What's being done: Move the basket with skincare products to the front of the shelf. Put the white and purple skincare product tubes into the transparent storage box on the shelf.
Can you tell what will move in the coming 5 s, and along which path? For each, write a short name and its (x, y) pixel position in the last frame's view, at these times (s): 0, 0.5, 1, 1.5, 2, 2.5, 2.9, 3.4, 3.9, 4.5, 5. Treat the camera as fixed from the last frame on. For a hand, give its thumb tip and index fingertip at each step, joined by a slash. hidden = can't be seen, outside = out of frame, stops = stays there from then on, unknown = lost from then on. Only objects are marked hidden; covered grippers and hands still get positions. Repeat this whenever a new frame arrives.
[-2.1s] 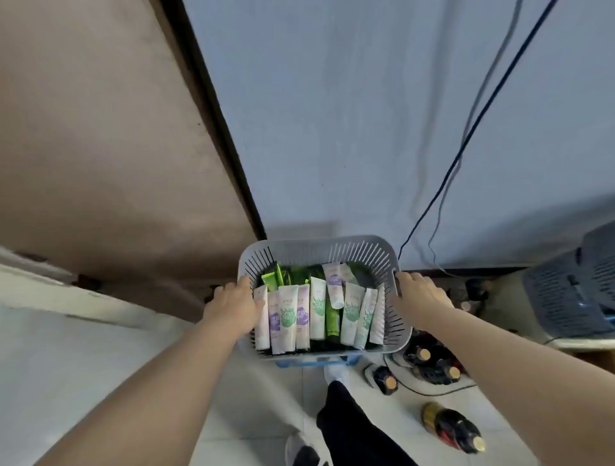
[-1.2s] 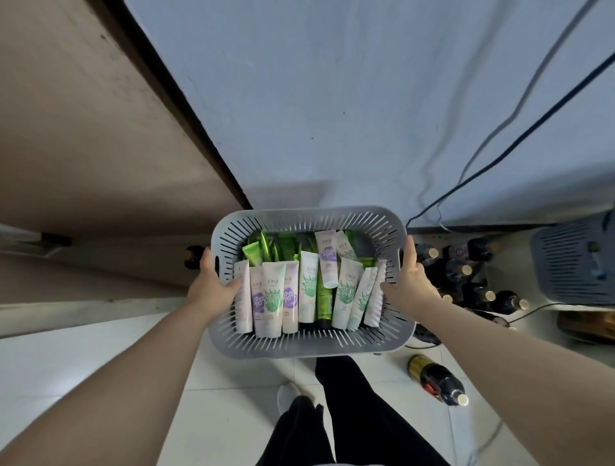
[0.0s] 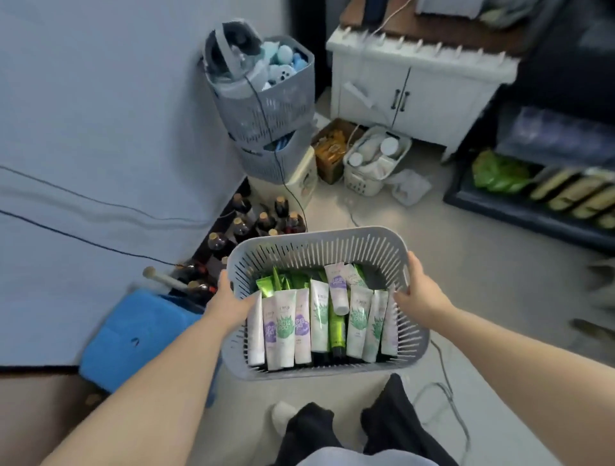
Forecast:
gray slotted plastic basket: (325, 304) (493, 259) outside outside outside outside outside outside outside outside outside
white tube with green label: (284, 328) (442, 264) (576, 230) outside outside outside outside outside outside outside outside
white tube with green label: (320, 315) (468, 271) (595, 258) outside outside outside outside outside outside outside outside
white tube with green label: (358, 321) (517, 292) outside outside outside outside outside outside outside outside outside
white tube with green label: (376, 326) (541, 303) outside outside outside outside outside outside outside outside outside
white tube with green label: (354, 276) (593, 236) outside outside outside outside outside outside outside outside hidden
white tube with purple label: (338, 287) (484, 259) outside outside outside outside outside outside outside outside outside
white tube with purple label: (270, 331) (433, 259) (573, 218) outside outside outside outside outside outside outside outside
white tube with purple label: (302, 325) (462, 269) (594, 242) outside outside outside outside outside outside outside outside
white tube with purple label: (255, 329) (424, 249) (572, 203) outside outside outside outside outside outside outside outside
white tube with purple label: (390, 323) (555, 309) outside outside outside outside outside outside outside outside outside
left hand: (260, 292)/(239, 275) (442, 224)/(420, 191) (596, 186)/(591, 163) outside outside outside outside outside outside outside outside
right hand: (398, 293)/(409, 250) (586, 276)/outside outside outside outside outside outside outside outside outside outside

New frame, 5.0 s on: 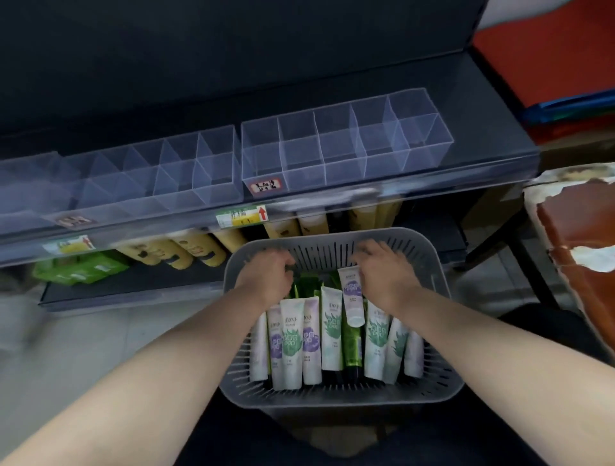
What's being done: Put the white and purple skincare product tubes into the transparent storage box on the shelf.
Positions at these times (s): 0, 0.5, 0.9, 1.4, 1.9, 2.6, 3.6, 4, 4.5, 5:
white tube with green label: (292, 342) (292, 342) (292, 342) (292, 342) (293, 346) (345, 219) (396, 53) (397, 85) (400, 97) (392, 123)
white tube with green label: (332, 327) (332, 327) (332, 327) (332, 327) (334, 340) (420, 182) (424, 97) (422, 97) (422, 108) (432, 84)
left hand: (290, 267)/(293, 258) (281, 292)/(288, 273) (288, 292)/(291, 276) (280, 286)/(284, 274) (292, 303)/(293, 296) (304, 158)/(310, 167) (366, 16)/(364, 29) (376, 49)/(379, 59) (367, 63)/(373, 48) (351, 211)/(353, 198)
right hand: (367, 275)/(350, 253) (377, 305)/(361, 283) (366, 297)/(352, 278) (334, 300)/(331, 290) (330, 312)/(330, 299) (445, 138)/(432, 127) (437, 52)/(423, 49) (441, 63)/(424, 35) (441, 86)/(421, 48) (410, 247)/(385, 224)

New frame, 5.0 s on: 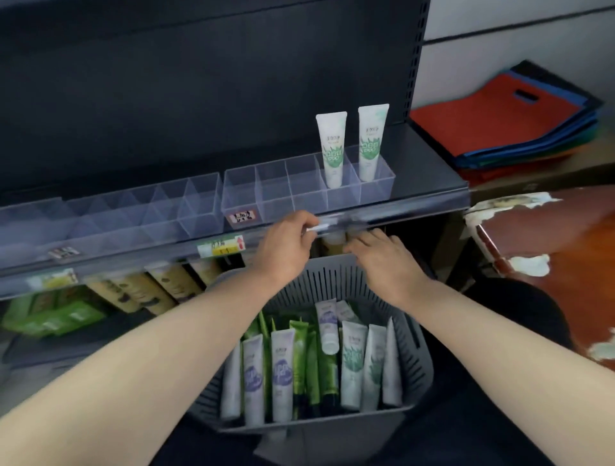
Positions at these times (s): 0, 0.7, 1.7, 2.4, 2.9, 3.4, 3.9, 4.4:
white tube with green label: (353, 364) (353, 364) (347, 361) (243, 183) (227, 134) (256, 146) (265, 156) (257, 160)
white tube with green label: (374, 367) (374, 367) (372, 307) (321, 179) (291, 135) (299, 157) (301, 151) (301, 151)
left hand: (313, 229)/(315, 219) (315, 299)/(319, 295) (348, 333)/(341, 325) (207, 159)/(217, 157) (191, 116)/(200, 113) (239, 117)/(248, 118) (249, 130)/(260, 116) (283, 191)/(289, 178)
right hand: (370, 262)/(346, 243) (369, 328)/(359, 324) (380, 278)/(363, 272) (337, 141)/(329, 133) (306, 111)/(297, 104) (310, 130)/(291, 111) (323, 166)/(300, 143) (354, 240)/(329, 217)

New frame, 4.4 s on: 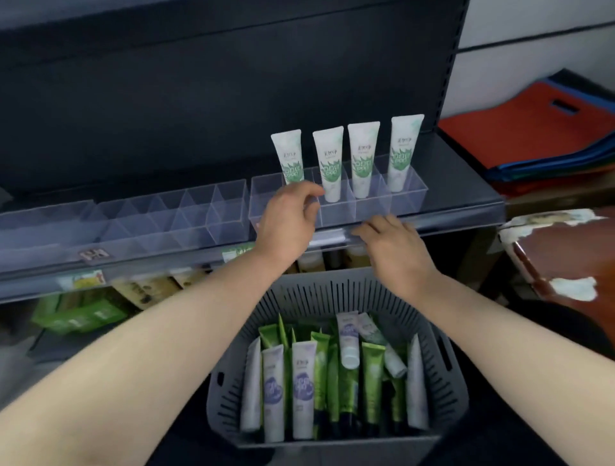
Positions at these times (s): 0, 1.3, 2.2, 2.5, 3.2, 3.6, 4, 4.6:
white tube with green label: (380, 344) (376, 343) (382, 334) (366, 315) (272, 168) (251, 159) (260, 171) (253, 150)
white tube with purple label: (348, 338) (349, 336) (345, 327) (333, 311) (216, 183) (213, 162) (236, 168) (259, 191)
left hand: (313, 201)/(320, 188) (340, 325)/(338, 323) (348, 335)/(338, 329) (341, 315)/(334, 300) (211, 167)/(198, 166) (201, 146)/(189, 139) (222, 154)/(213, 142) (245, 177)/(239, 164)
right hand: (384, 253)/(358, 228) (368, 333)/(372, 322) (383, 319)/(375, 294) (366, 289)/(363, 277) (281, 142)/(272, 130) (262, 135)/(248, 126) (262, 140)/(249, 126) (311, 211)/(295, 200)

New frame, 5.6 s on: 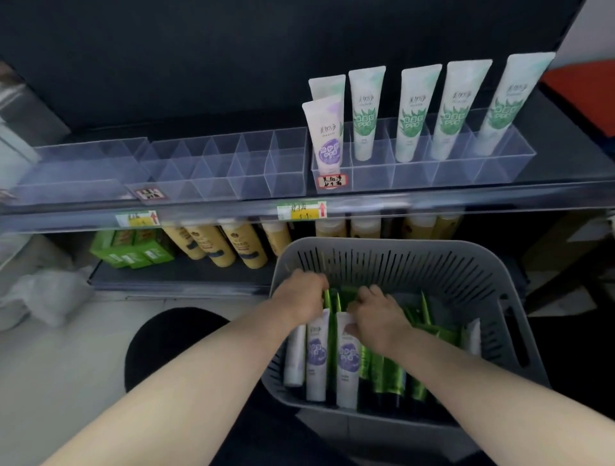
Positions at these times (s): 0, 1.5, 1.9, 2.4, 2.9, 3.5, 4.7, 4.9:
white tube with purple label: (317, 354) (399, 104) (397, 116) (383, 140) (373, 126) stops
white tube with purple label: (348, 358) (487, 114) (438, 129) (429, 135) (442, 136) stops
white tube with purple label: (472, 338) (472, 338) (472, 338) (472, 338) (472, 338) (472, 338) (408, 329) (392, 318)
left hand: (317, 295)/(327, 283) (365, 71)/(375, 68) (384, 74)/(390, 69) (368, 113)/(380, 90) (395, 183)/(421, 162) (434, 313)/(433, 311) (321, 296)/(329, 288) (299, 298)/(300, 297)
right hand: (345, 323)/(352, 311) (495, 87)/(493, 68) (443, 100)/(436, 90) (434, 106)/(423, 81) (460, 192)/(446, 170) (470, 282)/(446, 266) (389, 293)/(397, 295) (381, 281)/(387, 281)

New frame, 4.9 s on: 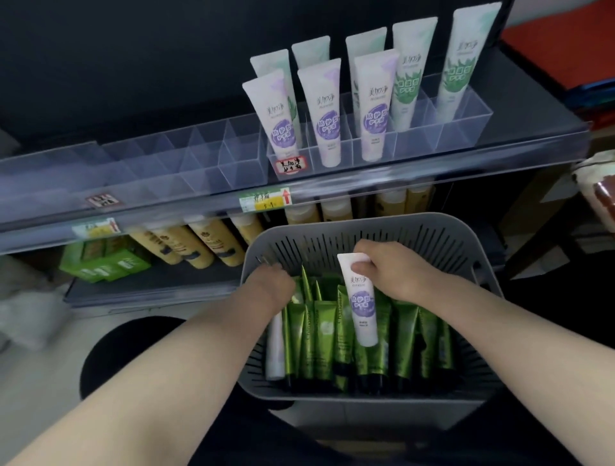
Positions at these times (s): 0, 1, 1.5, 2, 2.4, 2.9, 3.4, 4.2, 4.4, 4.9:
white tube with green label: (409, 74) (409, 74) (409, 74) (409, 74) (409, 74) (409, 74) (409, 74) (445, 31) (467, 25) (476, 18)
white tube with green label: (463, 62) (463, 62) (463, 62) (463, 62) (463, 62) (463, 62) (463, 62) (512, 13) (537, 5) (545, 3)
white tube with green label: (312, 52) (312, 52) (312, 52) (312, 52) (312, 52) (312, 52) (312, 52) (345, 42) (366, 34) (367, 35)
white tube with green label: (365, 43) (365, 43) (365, 43) (365, 43) (365, 43) (365, 43) (365, 43) (403, 29) (424, 23) (423, 27)
white tube with green label: (274, 65) (274, 65) (274, 65) (274, 65) (274, 65) (274, 65) (274, 65) (304, 55) (324, 46) (324, 48)
white tube with purple label: (277, 118) (277, 118) (277, 118) (277, 118) (277, 118) (277, 118) (277, 118) (305, 110) (323, 101) (324, 102)
white tube with purple label: (326, 113) (326, 113) (326, 113) (326, 113) (326, 113) (326, 113) (326, 113) (354, 107) (371, 100) (371, 101)
white tube with purple label: (375, 107) (375, 107) (375, 107) (375, 107) (375, 107) (375, 107) (375, 107) (408, 95) (425, 92) (423, 96)
white tube with purple label: (275, 344) (344, 306) (408, 121) (453, 41) (429, 91) (422, 91) (422, 91) (453, 82) (472, 76) (470, 88)
white tube with purple label: (361, 299) (379, 288) (459, 138) (490, 64) (478, 77) (492, 49) (492, 49) (516, 67) (536, 64) (530, 76)
transparent divided storage box: (377, 131) (377, 131) (377, 131) (377, 131) (377, 131) (377, 131) (373, 126) (401, 121) (420, 115) (422, 120)
left hand: (274, 290)/(277, 289) (329, 283)/(323, 281) (377, 102)/(383, 83) (441, 10)/outside (430, 49)/(424, 39) (395, 60)/(404, 34) (281, 187)/(279, 144) (312, 185)/(311, 126) (328, 177)/(327, 116) (291, 259)/(296, 216)
right hand: (351, 262)/(358, 262) (374, 254)/(369, 249) (477, 98)/(466, 91) (505, 25)/(497, 10) (494, 54)/(477, 28) (467, 112)/(445, 79) (400, 171)/(395, 123) (417, 158)/(426, 116) (431, 155)/(443, 109) (428, 257)/(436, 221)

